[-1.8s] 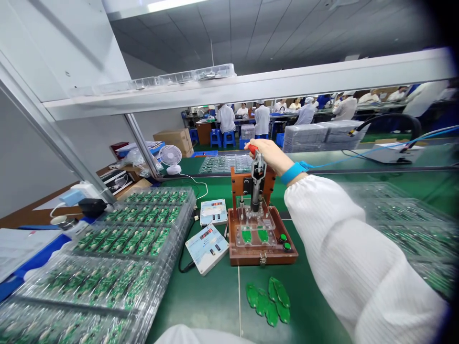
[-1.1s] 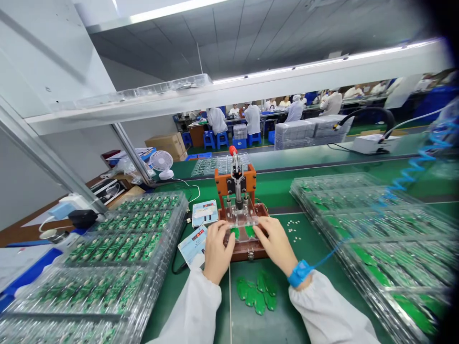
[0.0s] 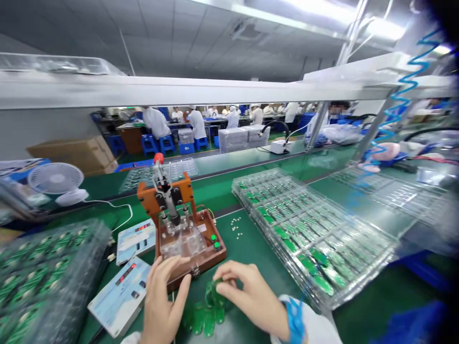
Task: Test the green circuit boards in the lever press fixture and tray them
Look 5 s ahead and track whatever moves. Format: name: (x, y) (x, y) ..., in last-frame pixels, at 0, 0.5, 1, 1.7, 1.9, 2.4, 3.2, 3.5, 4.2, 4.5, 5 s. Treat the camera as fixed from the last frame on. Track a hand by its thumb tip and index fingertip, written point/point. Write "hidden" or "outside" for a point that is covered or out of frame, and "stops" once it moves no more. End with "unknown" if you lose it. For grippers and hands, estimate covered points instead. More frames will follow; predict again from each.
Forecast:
green oval circuit board: (215, 290) (305, 233) (294, 229) hidden hidden hidden hidden hidden hidden hidden hidden
green oval circuit board: (219, 289) (307, 231) (302, 235) hidden hidden hidden hidden hidden hidden hidden hidden
green oval circuit board: (218, 295) (218, 295) (218, 295) (218, 295) (218, 295) (218, 299) (193, 247) (192, 247) (189, 248) (184, 250) (184, 250)
green oval circuit board: (188, 318) (188, 318) (188, 318) (188, 318) (188, 318) (189, 317) (189, 319) (175, 281) (176, 253) stops
left hand: (184, 274)/(183, 261) (195, 280)/(198, 266) (196, 280)/(201, 268) (181, 280)/(188, 278) (180, 305)/(186, 303) (187, 327)/(190, 317) (186, 333)/(190, 321) (173, 292)/(175, 286) (173, 260)/(175, 257) (194, 283)/(197, 283) (211, 296)/(213, 289)
right hand: (219, 287)/(215, 282) (304, 225)/(302, 224) (292, 223)/(293, 219) (258, 265)/(249, 268) (225, 300)/(219, 294) (222, 312)/(215, 296) (194, 254)/(193, 247) (195, 255)/(193, 248) (197, 251)/(193, 248) (207, 203)/(205, 201) (146, 134)/(146, 146)

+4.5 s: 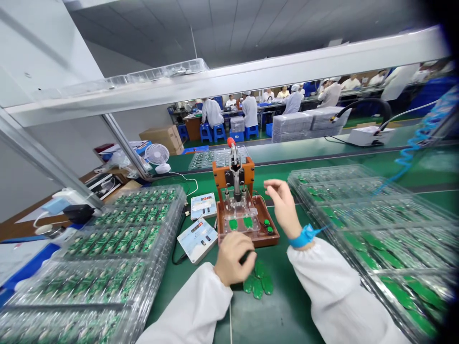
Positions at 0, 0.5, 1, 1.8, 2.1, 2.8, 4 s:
red-handled press lever: (231, 142) (229, 134) (233, 178) (240, 194) stops
left hand: (251, 251)/(253, 252) (263, 267)/(265, 263) (265, 266)/(267, 262) (266, 265)/(261, 265) (269, 266)/(262, 268) (207, 241)/(208, 210) unknown
right hand: (269, 187)/(265, 185) (227, 119)/(223, 130) (239, 183)/(227, 174) (244, 204)/(233, 189) stops

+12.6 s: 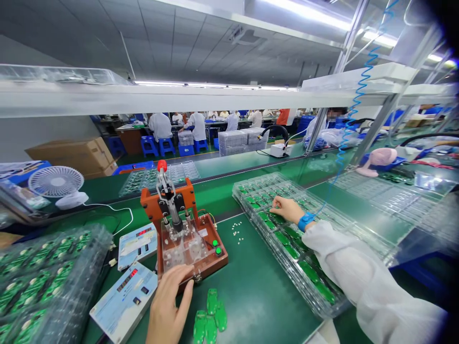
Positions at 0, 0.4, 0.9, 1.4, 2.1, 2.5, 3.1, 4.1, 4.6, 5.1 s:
red-handled press lever: (162, 166) (162, 166) (162, 166) (162, 166) (162, 166) (162, 166) (162, 166) (163, 169) (156, 219) (169, 219)
green oval circuit board: (212, 301) (212, 301) (212, 305) (206, 267) (194, 253) (193, 254) (193, 254) (186, 258) (186, 258) hidden
green oval circuit board: (199, 327) (199, 327) (200, 329) (199, 332) (196, 330) (174, 275) (178, 261) stops
left hand: (187, 284)/(189, 271) (194, 287)/(199, 284) (199, 343)/(200, 333) outside/(202, 335) outside/(199, 332) (181, 294)/(179, 288) (178, 266)/(177, 263) (214, 300)/(217, 297) (215, 298)/(219, 295) (216, 307)/(211, 311)
right hand: (268, 207)/(275, 208) (239, 289)/(241, 291) (214, 314)/(209, 301) (208, 276)/(203, 267) (196, 257)/(192, 252) (197, 259)/(191, 256) (197, 259)/(194, 257) (163, 152)/(162, 158) (168, 225)/(144, 210) (180, 243)/(160, 234)

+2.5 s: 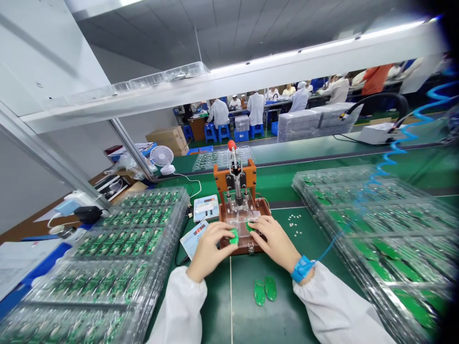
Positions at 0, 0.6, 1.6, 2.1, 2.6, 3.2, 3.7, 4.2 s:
red-handled press lever: (232, 145) (232, 145) (232, 147) (235, 185) (239, 190) stops
green oval circuit board: (234, 237) (236, 228) stops
left hand: (239, 254)/(237, 248) (236, 232)/(236, 230) (267, 272)/(270, 271) (268, 270)/(271, 270) (269, 278)/(264, 278) (208, 247)/(210, 213) (210, 249)/(210, 214) (203, 250)/(204, 214)
right hand: (253, 232)/(248, 228) (253, 233)/(250, 229) (234, 131)/(231, 138) (242, 193)/(228, 175) (245, 212)/(233, 199) stops

